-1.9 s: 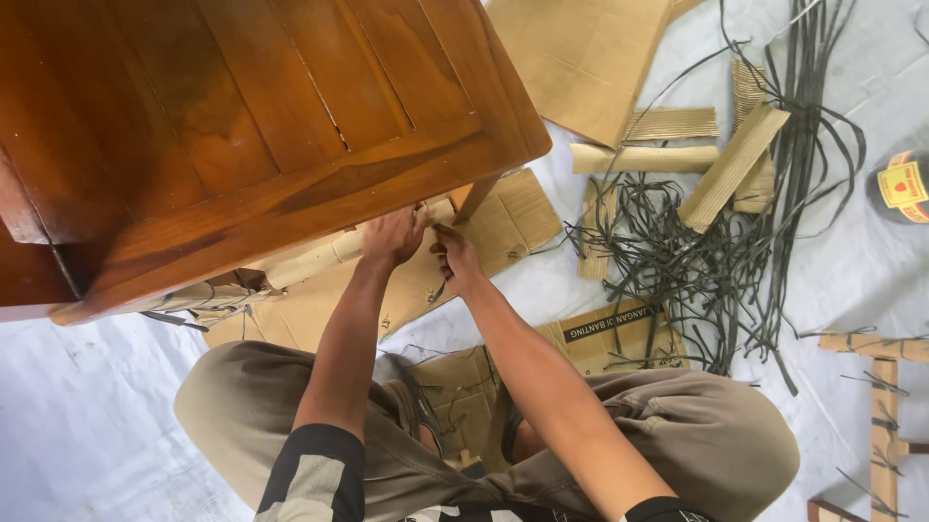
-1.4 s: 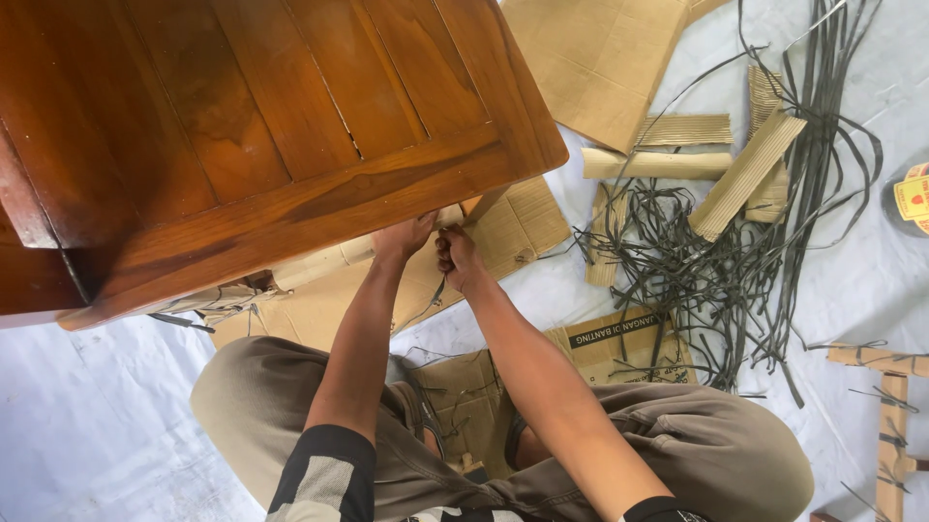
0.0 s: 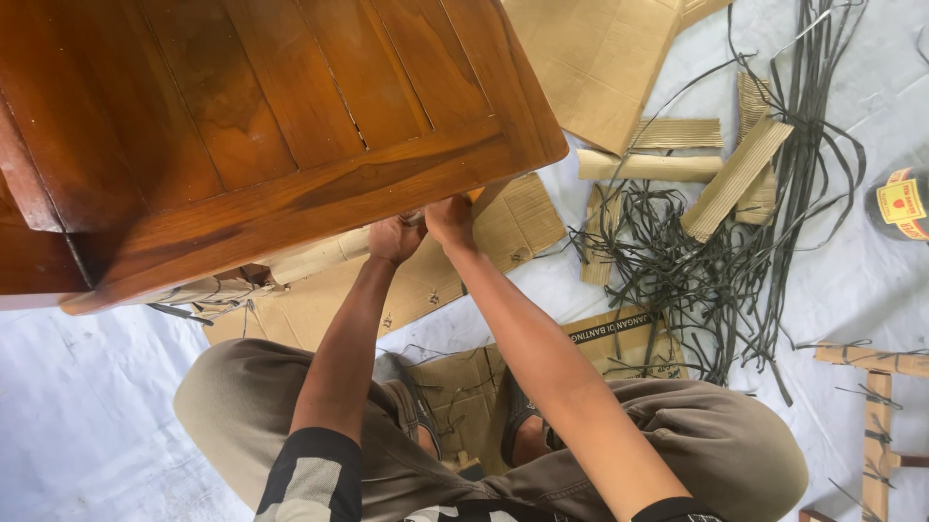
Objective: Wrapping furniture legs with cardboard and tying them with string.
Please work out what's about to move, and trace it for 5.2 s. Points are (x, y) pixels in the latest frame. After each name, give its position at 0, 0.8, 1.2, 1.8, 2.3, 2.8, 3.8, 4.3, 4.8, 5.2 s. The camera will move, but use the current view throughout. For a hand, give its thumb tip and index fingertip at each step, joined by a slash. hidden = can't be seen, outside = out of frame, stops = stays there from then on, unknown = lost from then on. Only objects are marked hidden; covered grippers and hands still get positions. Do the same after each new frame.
black plastic string: (414, 219) (441, 217) (437, 222) (438, 220) (438, 230) (439, 222) stops
left hand: (432, 219)/(417, 233) (434, 205)/(418, 222) (434, 208)/(416, 222) (422, 213)/(413, 214) (434, 213)/(424, 213) (438, 221)/(437, 215) stops
right hand: (437, 195)/(426, 204) (455, 231)/(448, 232) (433, 235)/(447, 212) (437, 233)/(437, 243) (441, 250)/(439, 252) (441, 242)/(439, 235) (446, 226)/(445, 222) (448, 222)/(442, 224) stops

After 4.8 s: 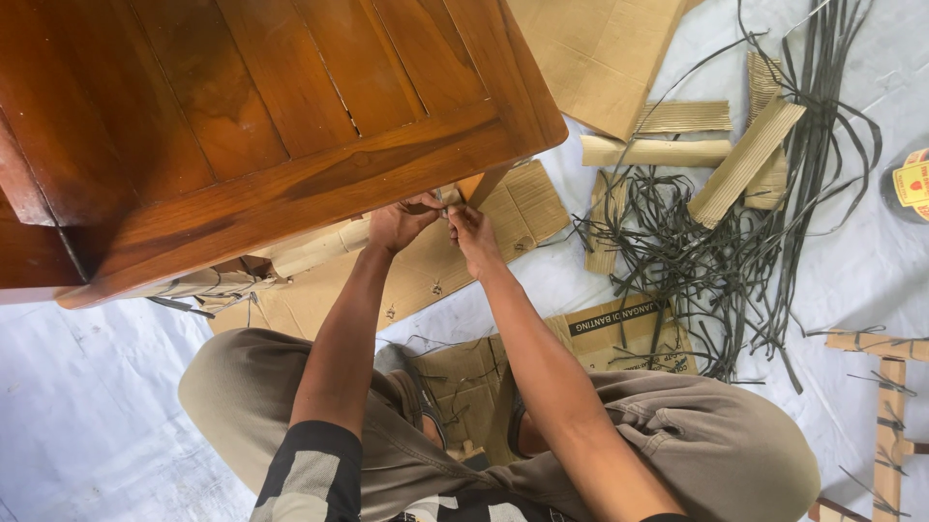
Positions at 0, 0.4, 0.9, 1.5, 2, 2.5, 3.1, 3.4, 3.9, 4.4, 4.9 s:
left hand: (445, 215)/(440, 208) (437, 209)/(433, 206) (422, 194)/(418, 193) (400, 194)/(401, 190) (433, 199)/(429, 214) (442, 196)/(432, 199) (447, 206)/(428, 223) (444, 214)/(438, 209) (445, 210)/(434, 212) (442, 210)/(433, 211) (436, 212)/(434, 210)

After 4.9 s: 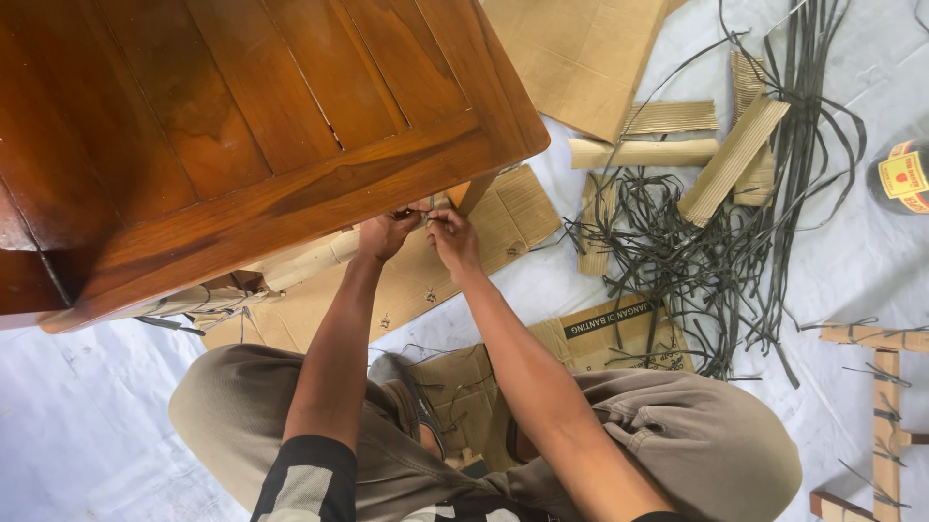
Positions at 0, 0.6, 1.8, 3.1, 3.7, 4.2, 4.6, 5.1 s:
black plastic string: hidden hidden hidden hidden (606, 298) (525, 300) (462, 267) (466, 291)
left hand: (424, 216)/(422, 215) (433, 219)/(428, 216) (411, 204)/(398, 215) (438, 224)/(420, 197) (475, 273)/(464, 241) (501, 303)/(502, 295) (458, 283)/(459, 285) (453, 315)/(454, 312)
right hand: (430, 225)/(430, 215) (431, 224)/(432, 218) (435, 245)/(437, 248) (514, 273)/(514, 273) (587, 305)/(595, 302) (531, 303)/(529, 286) (463, 324)/(456, 320) (472, 258)/(462, 255)

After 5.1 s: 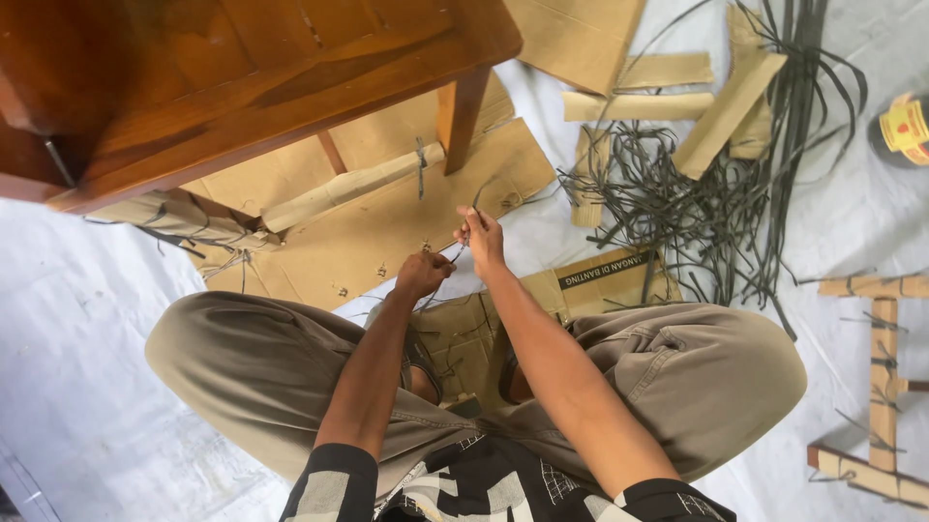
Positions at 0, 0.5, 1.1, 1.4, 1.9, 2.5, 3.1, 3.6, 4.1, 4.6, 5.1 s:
black plastic string: (463, 246) (429, 247) (390, 230) (381, 225) (376, 190) (362, 158) (369, 164) (367, 170) (371, 175) stops
left hand: (449, 270)/(451, 268) (376, 170)/(374, 153) (366, 164)/(359, 164) (363, 158)/(358, 174) (366, 161)/(356, 165) (366, 168)/(362, 166) (364, 164)/(362, 165) (363, 157)/(357, 165) (365, 158)/(354, 165) (365, 164)/(365, 164) (372, 174)/(372, 170)
right hand: (470, 211)/(460, 209) (416, 233)/(414, 229) (382, 182)/(378, 176) (379, 181)/(375, 179) (375, 195)/(370, 197) (360, 148)/(363, 156) (380, 133)/(376, 137) (380, 190)/(379, 178) (367, 190)/(372, 182) (372, 198)/(375, 192) (358, 191)/(360, 192)

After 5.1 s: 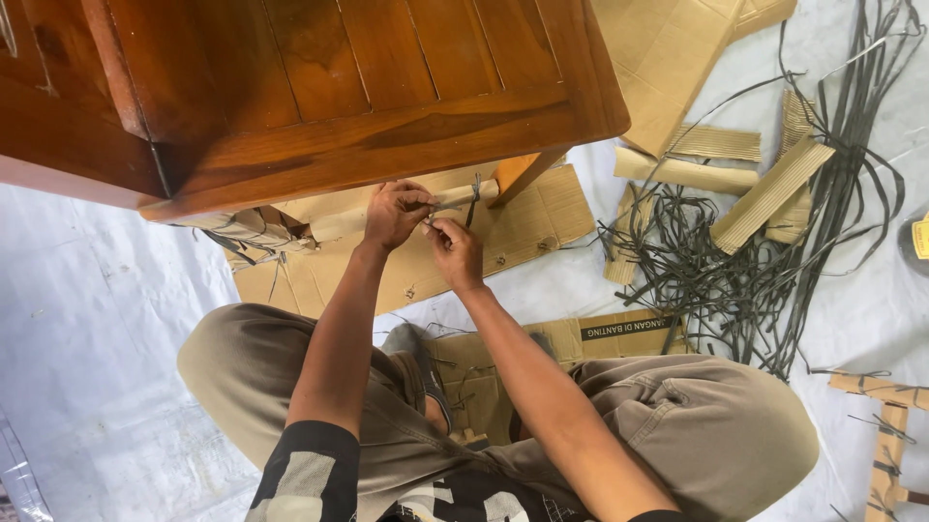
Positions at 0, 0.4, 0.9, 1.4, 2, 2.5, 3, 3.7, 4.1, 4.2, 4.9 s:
left hand: (434, 208)/(434, 204) (436, 211)/(435, 206) (432, 209)/(433, 206) (435, 217)/(432, 213) (420, 187)/(419, 193) (408, 179)/(408, 193) (435, 196)/(430, 203) (429, 213)/(435, 208) stops
right hand: (423, 228)/(424, 229) (437, 212)/(438, 216) (432, 217)/(434, 213) (444, 207)/(444, 209) (436, 219)/(438, 219) (434, 225)/(434, 226) (433, 212)/(431, 202) stops

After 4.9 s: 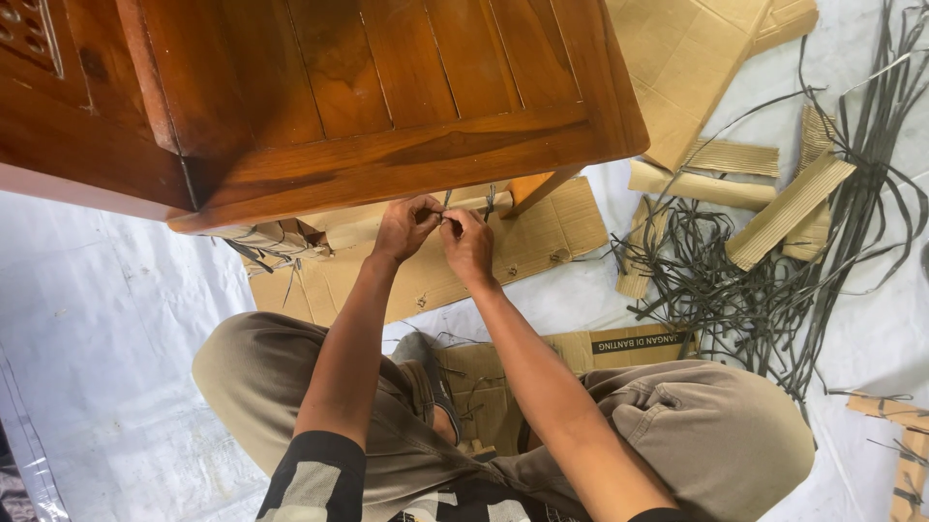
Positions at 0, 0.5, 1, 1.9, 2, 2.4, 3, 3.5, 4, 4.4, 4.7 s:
black plastic string: (443, 212) (445, 208) (445, 210) (443, 210) (442, 211) (442, 224) (441, 231) (439, 238) (444, 233) (440, 242) (440, 242)
left hand: (435, 222)/(439, 217) (442, 220)/(439, 217) (441, 215)/(439, 217) (438, 218)/(438, 215) (435, 216)/(438, 214) (431, 214)/(432, 209) (437, 217)/(429, 216) (441, 218)/(431, 215) (462, 231)/(451, 206) (541, 312)/(547, 305) (545, 329)/(542, 328)
right hand: (443, 222)/(441, 215) (447, 219)/(445, 213) (438, 222)/(439, 215) (441, 219)/(443, 213) (438, 221)/(443, 216) (440, 237)/(444, 236) (442, 252)/(443, 255) (445, 269)/(444, 274) (502, 295)/(502, 296) (584, 311)/(586, 307) (661, 313)/(669, 309)

